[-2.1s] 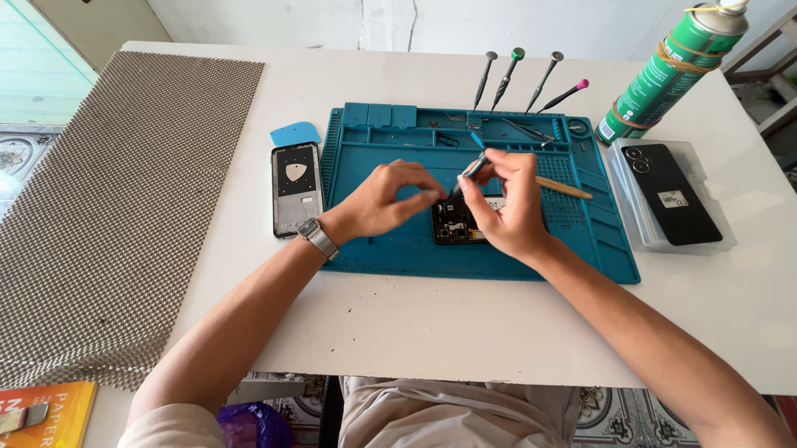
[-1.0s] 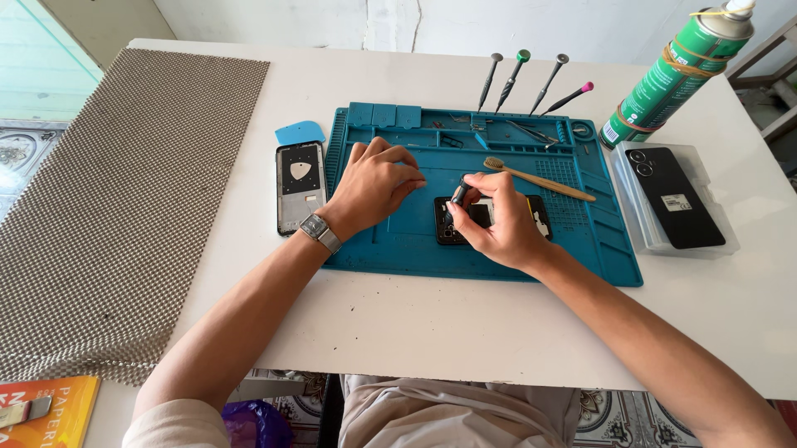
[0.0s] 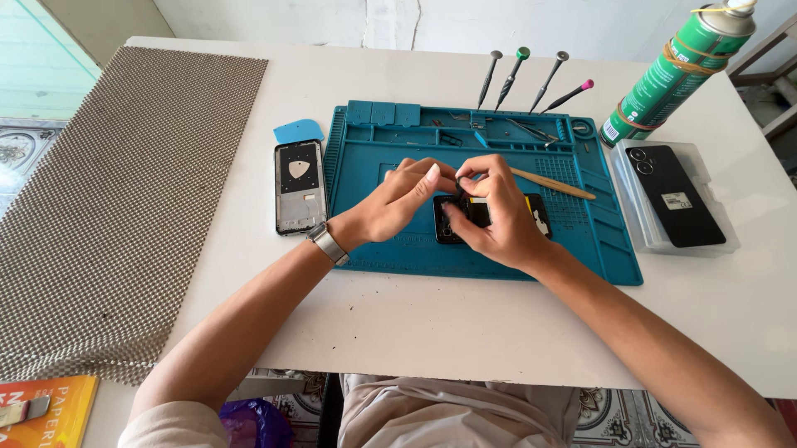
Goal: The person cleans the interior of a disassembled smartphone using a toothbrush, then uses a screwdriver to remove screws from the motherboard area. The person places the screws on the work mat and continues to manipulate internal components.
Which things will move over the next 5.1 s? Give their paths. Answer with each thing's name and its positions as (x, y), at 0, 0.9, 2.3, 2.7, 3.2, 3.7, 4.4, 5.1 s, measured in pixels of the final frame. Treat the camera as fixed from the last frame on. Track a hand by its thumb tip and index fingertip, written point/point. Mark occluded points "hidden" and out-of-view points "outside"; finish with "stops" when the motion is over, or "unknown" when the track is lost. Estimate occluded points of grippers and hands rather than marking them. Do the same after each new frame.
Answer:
dark precision screwdriver: (457, 200) (454, 206) (452, 208) (453, 206) (451, 210) (458, 210) (469, 193) (482, 191)
left hand: (436, 172)/(458, 192) (437, 171)/(453, 196) (435, 163)/(423, 212) (438, 171)/(449, 186) (429, 162)/(435, 193) (431, 164)/(432, 199) (444, 187)/(433, 198) (419, 186)/(416, 184)
right hand: (451, 209)/(468, 187) (464, 214)/(470, 189) (459, 221)/(472, 201) (460, 217)/(470, 195) (459, 221)/(471, 199) (450, 220)/(467, 202) (476, 185)/(500, 169) (489, 182)/(510, 165)

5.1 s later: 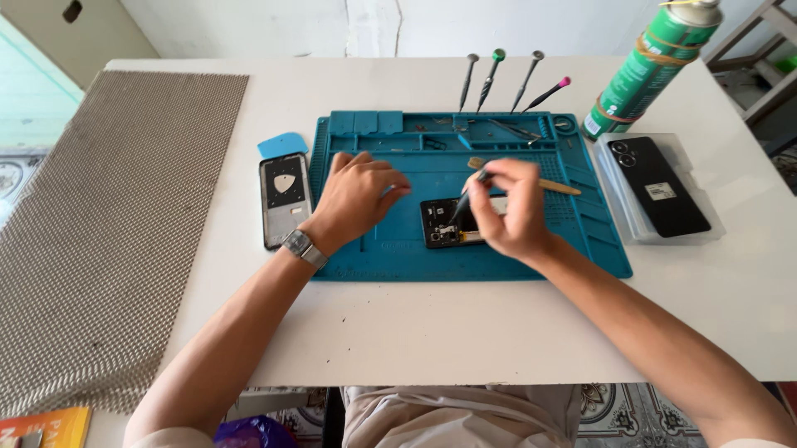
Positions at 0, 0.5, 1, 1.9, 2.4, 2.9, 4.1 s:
dark precision screwdriver: (467, 195) (460, 202) (455, 204) (444, 205) (436, 195) stops
opened smartphone with exposed motherboard: (477, 220) (477, 220) (480, 218) (465, 210) stops
left hand: (405, 194)/(403, 192) (424, 202)/(417, 198) (436, 256)/(437, 199) (414, 242)/(415, 191) (425, 227)/(439, 203) (427, 207)/(436, 195) (420, 183)/(435, 162)
right hand: (473, 186)/(492, 168) (450, 210)/(462, 190) (449, 209)/(464, 192) (438, 213)/(456, 198) (434, 208)/(440, 191) (434, 206)/(443, 191) (445, 204)/(457, 193)

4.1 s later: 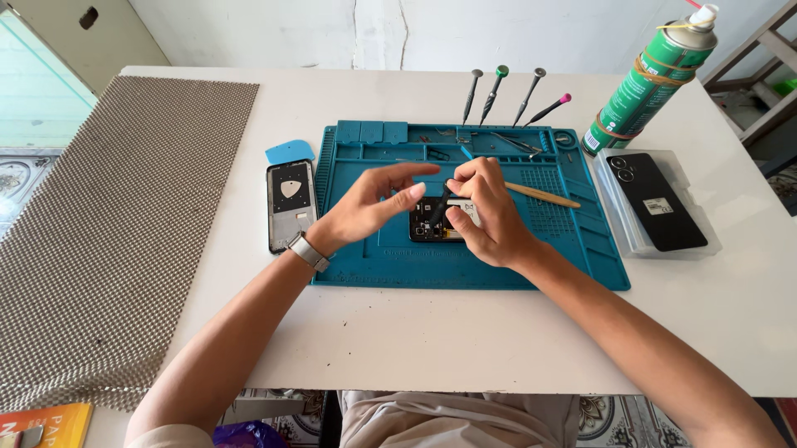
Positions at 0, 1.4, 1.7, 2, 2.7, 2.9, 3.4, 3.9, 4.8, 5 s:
dark precision screwdriver: (441, 207) (435, 213) (437, 213) (435, 213) (436, 214) (443, 205) (458, 191) (461, 196) (452, 198) (451, 199)
left hand: (423, 192)/(437, 172) (425, 193)/(433, 198) (427, 195)/(422, 204) (426, 187)/(436, 198) (425, 190)/(424, 212) (420, 187)/(399, 210) (429, 233)/(428, 221) (408, 201)/(402, 197) (419, 199)/(411, 198) (424, 191)/(434, 193)
right hand: (447, 213)/(459, 202) (439, 225)/(452, 209) (440, 225)/(453, 209) (437, 227)/(451, 209) (435, 227)/(449, 209) (429, 222)/(452, 203) (454, 198)/(480, 172) (454, 202)/(473, 178) (443, 209)/(459, 186) (442, 212)/(462, 195)

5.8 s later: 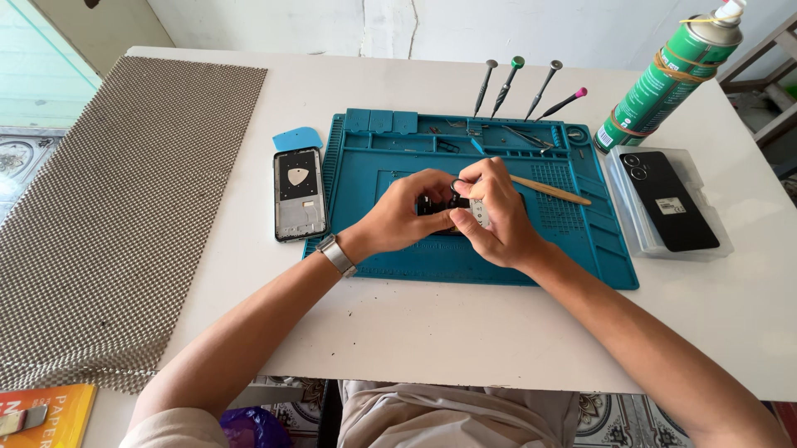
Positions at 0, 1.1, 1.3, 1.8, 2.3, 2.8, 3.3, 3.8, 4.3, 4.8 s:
dark precision screwdriver: (456, 200) (461, 202) (464, 199) (458, 203) (456, 208) (456, 202) (460, 200) (466, 194) (480, 181) (487, 172)
left hand: (460, 220)/(458, 193) (452, 195)/(433, 196) (454, 211)/(454, 202) (443, 195)/(453, 173) (450, 203)/(442, 195) (446, 198)/(445, 215) (448, 194)/(454, 202) (450, 199)/(447, 195) (442, 231)/(438, 220) (450, 230)/(446, 225)
right hand: (452, 213)/(465, 195) (465, 209)/(476, 194) (467, 205)/(479, 194) (458, 212)/(476, 198) (455, 218)/(467, 202) (457, 212)/(473, 198) (459, 212)/(475, 194) (457, 206)/(477, 188) (476, 181)/(501, 157) (481, 176)/(506, 150)

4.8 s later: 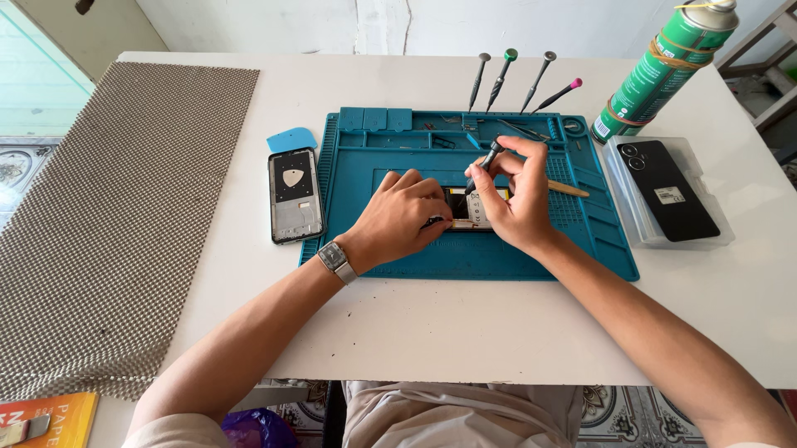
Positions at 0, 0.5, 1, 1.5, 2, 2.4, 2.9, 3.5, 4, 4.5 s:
dark precision screwdriver: (482, 167) (501, 150) (510, 145) (507, 147) (501, 152) (491, 161) (497, 154) (490, 140) stops
left hand: (447, 227)/(442, 222) (446, 220)/(440, 213) (437, 216)/(434, 209) (446, 222)/(440, 219) (448, 220)/(436, 216) (445, 218)/(433, 215) (415, 183)/(417, 180) (440, 234)/(437, 228) (444, 217)/(432, 215) (446, 215)/(431, 217)
right hand: (476, 171)/(500, 145) (495, 151)/(521, 128) (504, 142)/(530, 121) (501, 144)/(525, 122) (495, 153)/(521, 129) (482, 168)/(507, 142) (489, 158)/(514, 133) (497, 149)/(489, 138) stops

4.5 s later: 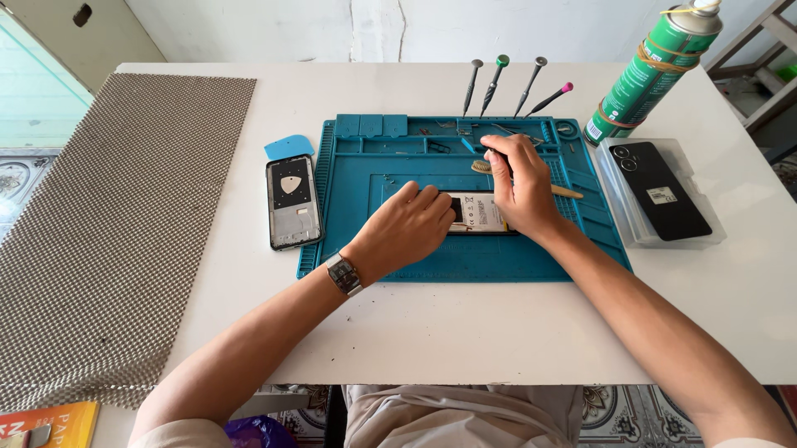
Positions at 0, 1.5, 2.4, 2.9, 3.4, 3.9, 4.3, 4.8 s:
dark precision screwdriver: (487, 148) (488, 177) (459, 154) (425, 165) (412, 176) (419, 179) (430, 178) (409, 175)
left hand: (443, 219)/(428, 221) (431, 247)/(431, 179) (393, 167)/(390, 170) (374, 173)/(374, 172) stops
right hand: (491, 153)/(486, 141) (501, 179)/(497, 172) (465, 161)/(469, 153) (426, 171)/(431, 168) (414, 183)/(418, 175) (426, 182)/(426, 174) (437, 182)/(433, 175) (415, 182)/(413, 173)

